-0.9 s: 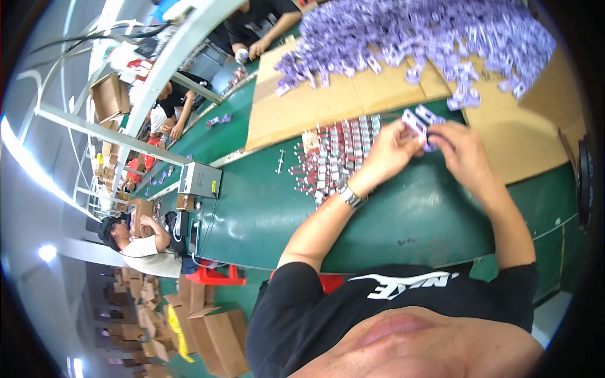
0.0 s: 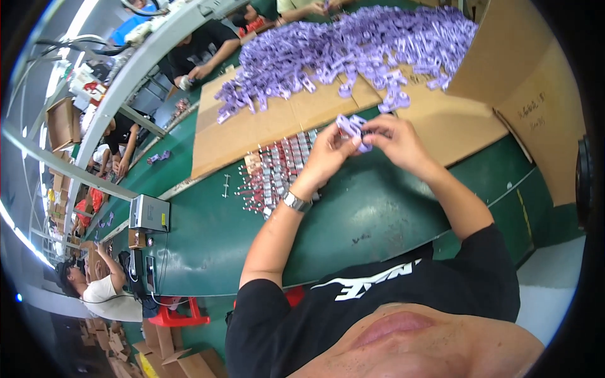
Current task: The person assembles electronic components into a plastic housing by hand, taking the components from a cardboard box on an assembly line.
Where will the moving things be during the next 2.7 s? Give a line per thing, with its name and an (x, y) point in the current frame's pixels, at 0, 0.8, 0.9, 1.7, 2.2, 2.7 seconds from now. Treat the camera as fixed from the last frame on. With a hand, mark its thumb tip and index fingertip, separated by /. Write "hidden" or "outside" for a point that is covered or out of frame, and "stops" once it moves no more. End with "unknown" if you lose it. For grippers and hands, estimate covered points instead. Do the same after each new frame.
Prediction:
left hand: (360, 139)/(358, 128) (349, 141)/(349, 129) (349, 139)/(348, 128) (350, 138)/(346, 123) (343, 134)/(344, 123) (351, 144)/(351, 127)
right hand: (367, 139)/(365, 129) (367, 136)/(363, 128) (373, 136)/(369, 126) (361, 139)/(355, 126) (361, 139)/(351, 137) (362, 147)/(352, 143)

